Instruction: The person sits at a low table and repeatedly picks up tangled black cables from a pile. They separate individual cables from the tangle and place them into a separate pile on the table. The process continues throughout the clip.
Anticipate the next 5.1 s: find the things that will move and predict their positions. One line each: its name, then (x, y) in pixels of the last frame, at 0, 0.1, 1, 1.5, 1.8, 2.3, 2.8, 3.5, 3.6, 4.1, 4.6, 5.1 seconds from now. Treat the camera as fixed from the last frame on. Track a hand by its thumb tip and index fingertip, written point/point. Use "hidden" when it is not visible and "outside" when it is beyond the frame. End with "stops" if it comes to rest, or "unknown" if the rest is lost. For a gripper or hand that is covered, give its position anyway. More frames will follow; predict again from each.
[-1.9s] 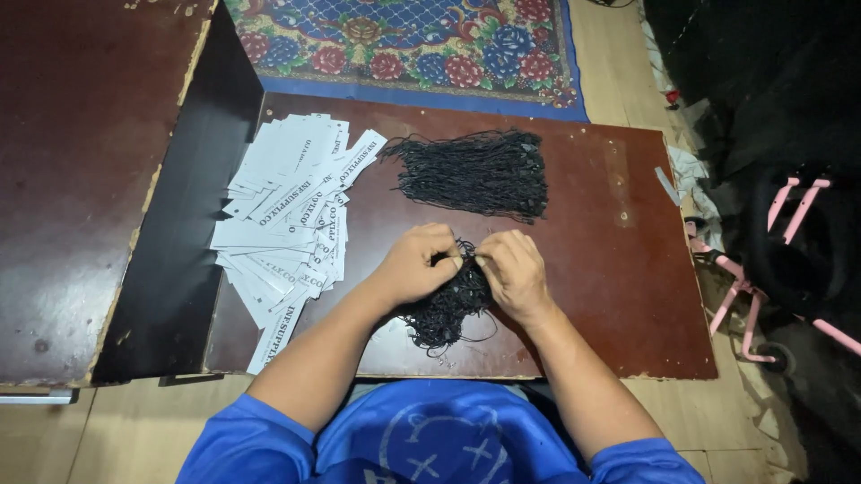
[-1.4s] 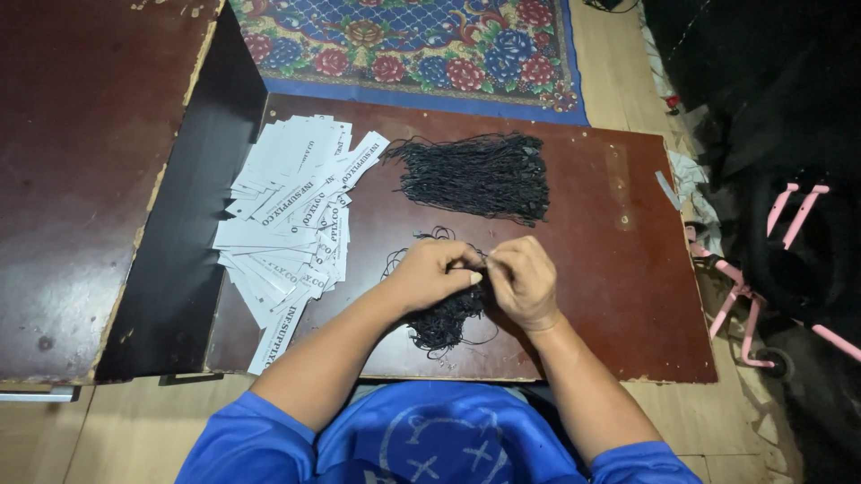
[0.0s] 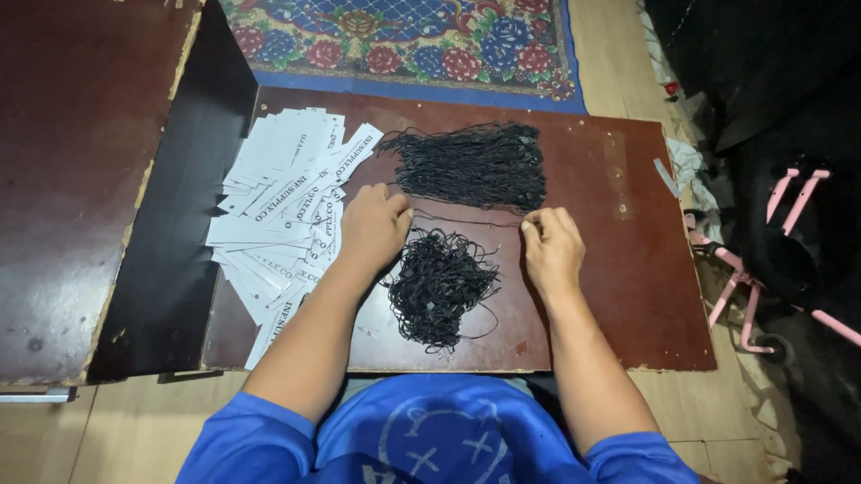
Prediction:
single black cord: hidden hidden hidden hidden hidden hidden hidden (486, 243) (489, 234) (488, 231) stops
left hand: (412, 211)/(400, 214) (408, 210)/(398, 213) (403, 217)/(409, 211) (403, 219)/(407, 202) (403, 220)/(406, 197) (414, 230)/(406, 223) (444, 236)/(432, 243) (470, 257)/(464, 260) (455, 241)/(459, 246) (432, 239)/(435, 246) (414, 223)/(422, 220) (441, 231)/(441, 191)
right hand: (526, 225)/(528, 222) (524, 225)/(527, 222) (532, 229)/(524, 228) (530, 230)/(527, 220) (529, 226)/(525, 216) (498, 235)/(491, 228) (472, 256)/(472, 237) (513, 228)/(506, 227) (526, 222)/(522, 222) (557, 216)/(548, 215) (569, 213)/(565, 208) (516, 238)/(512, 232)

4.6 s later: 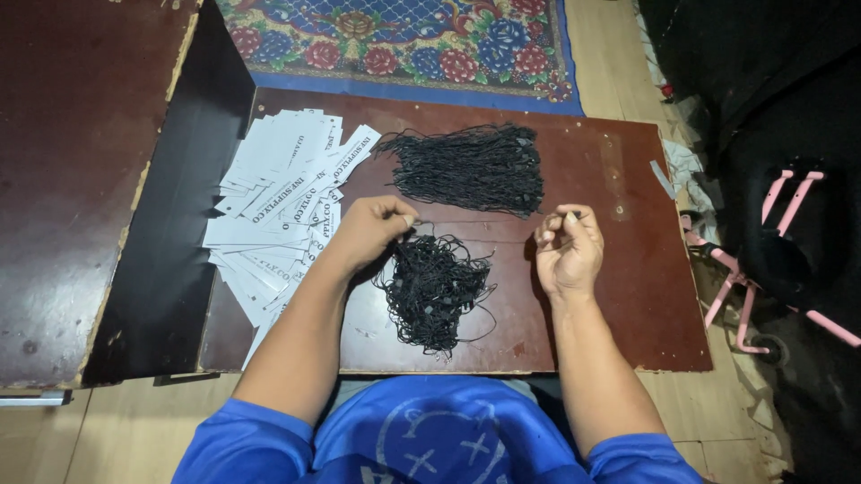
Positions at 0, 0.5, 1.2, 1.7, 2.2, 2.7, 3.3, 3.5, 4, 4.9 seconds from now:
single black cord: (482, 222) (485, 227) (488, 231) (479, 234) (474, 234) (463, 217) (466, 224) (472, 231) (465, 223) (468, 221)
left hand: (412, 225)/(420, 221) (439, 232)/(439, 192) (451, 247)/(457, 251) (443, 234)/(442, 234) (455, 233)/(450, 236) (410, 209)/(407, 207) (420, 226)/(412, 228) (430, 248)/(426, 247) (414, 215)/(407, 212) (404, 220)/(411, 216)
right hand: (567, 214)/(562, 209) (513, 239)/(510, 233) (539, 223)/(535, 215) (508, 232)/(510, 215) (505, 236)/(495, 242) (519, 229)/(514, 218) (519, 231)/(514, 223) (523, 230)/(518, 223) (521, 232)/(519, 222) (537, 236)/(528, 234)

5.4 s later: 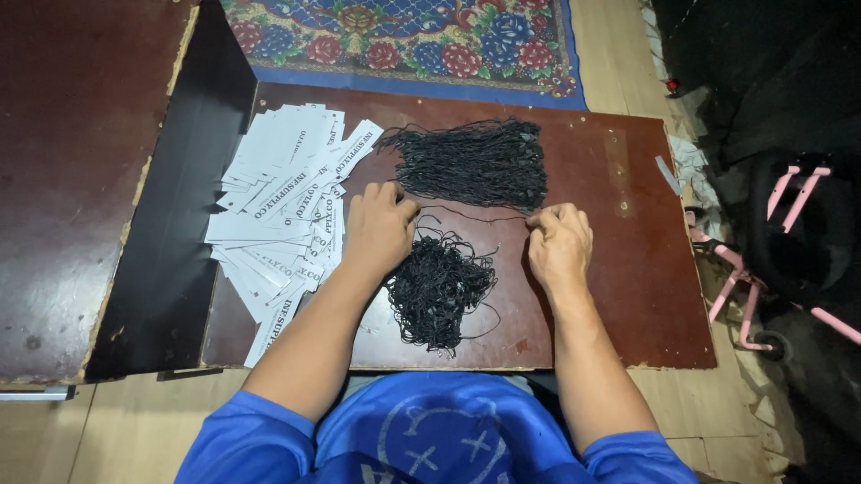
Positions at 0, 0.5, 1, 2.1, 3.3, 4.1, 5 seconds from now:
single black cord: hidden hidden hidden hidden hidden (471, 243) (491, 223)
left hand: (408, 217)/(416, 212) (420, 218)/(415, 199) (422, 219)/(415, 190) (469, 301)/(457, 256) (445, 228)/(449, 218) (449, 251)/(455, 244) (455, 246)/(456, 255)
right hand: (540, 231)/(531, 228) (540, 230)/(532, 222) (529, 225)/(525, 215) (487, 252)/(487, 249) (490, 253)/(490, 247) (489, 240)/(485, 240) (537, 215)/(535, 210)

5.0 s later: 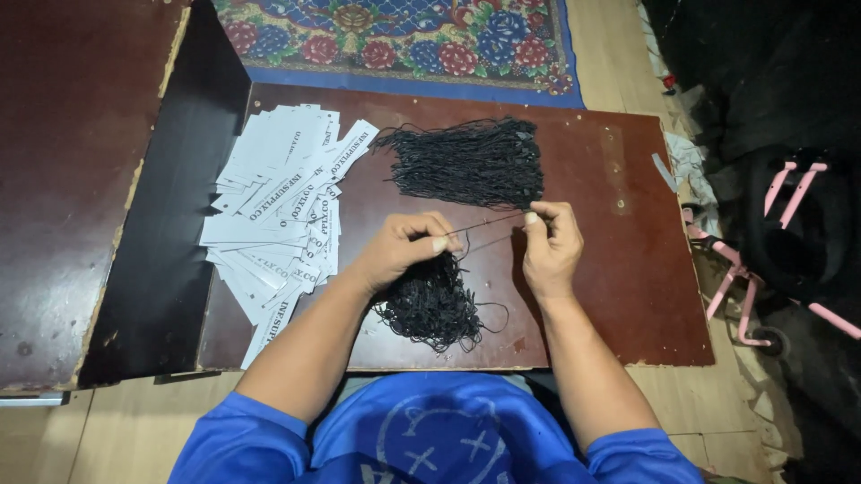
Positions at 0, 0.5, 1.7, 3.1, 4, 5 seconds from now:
left hand: (452, 246)/(453, 254) (445, 237)/(446, 240) (467, 257)/(468, 259) (431, 244)/(438, 225) (429, 246)/(443, 230) (438, 233)/(442, 225)
right hand: (534, 214)/(532, 209) (545, 210)/(544, 204) (527, 217)/(525, 215) (580, 206)/(584, 199) (532, 216)/(531, 209) (543, 212)/(537, 205)

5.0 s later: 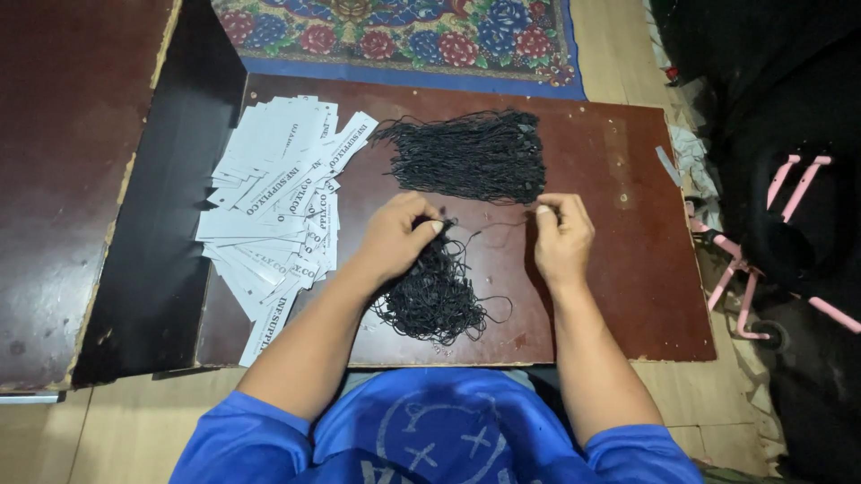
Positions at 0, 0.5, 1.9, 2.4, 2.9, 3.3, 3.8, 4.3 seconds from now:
single black cord: (492, 223) hidden (475, 242) (473, 233) (475, 242) (481, 223) (506, 206) (505, 208)
left hand: (439, 228)/(443, 220) (448, 233)/(459, 222) (457, 251)/(460, 243) (426, 203)/(429, 216) (448, 218)/(444, 188) (427, 218)/(424, 215) (412, 216)/(422, 202) (408, 211)/(417, 203)
right hand: (545, 207)/(540, 200) (476, 249)/(467, 228) (492, 249)/(486, 247) (499, 249)/(494, 246) (493, 254)/(486, 251) (521, 235)/(511, 227) (599, 209)/(600, 199) (591, 207)/(591, 199)

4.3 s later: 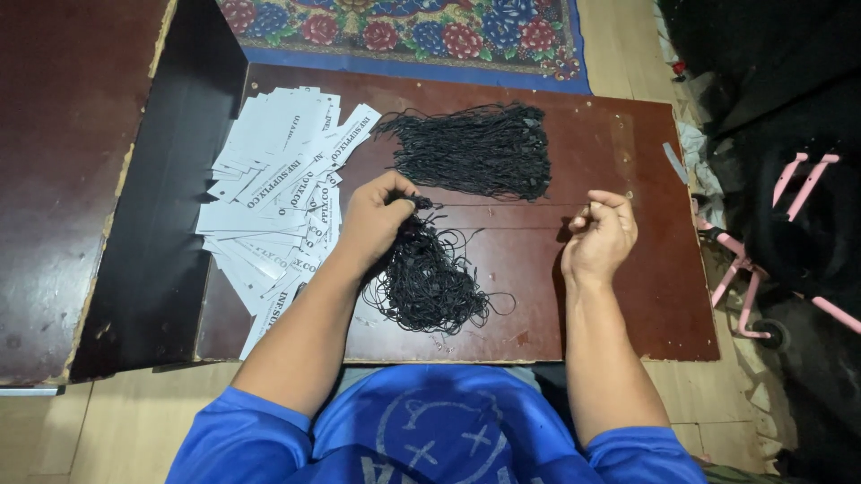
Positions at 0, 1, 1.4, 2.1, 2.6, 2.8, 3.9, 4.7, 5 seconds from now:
tangled clump of black cords: (426, 276) (427, 275) (432, 279) (433, 278) (432, 283) (432, 285) (436, 292) stops
single black cord: (509, 204) (470, 221) (500, 214) (474, 208) (458, 201) stops
left hand: (410, 206)/(419, 199) (426, 215)/(433, 190) (450, 233)/(452, 198) (426, 208)/(434, 193) (449, 230)/(449, 230) (452, 222)/(454, 226) (464, 263)/(457, 246) (456, 258)/(451, 252) (455, 260)/(450, 255)
right hand: (595, 204)/(595, 195) (510, 229)/(496, 221) (463, 242)/(461, 242) (525, 212)/(526, 217) (509, 220)/(510, 209) (477, 242)/(475, 239) (477, 246)/(471, 232) (493, 229)/(496, 211) (497, 229)/(503, 208)

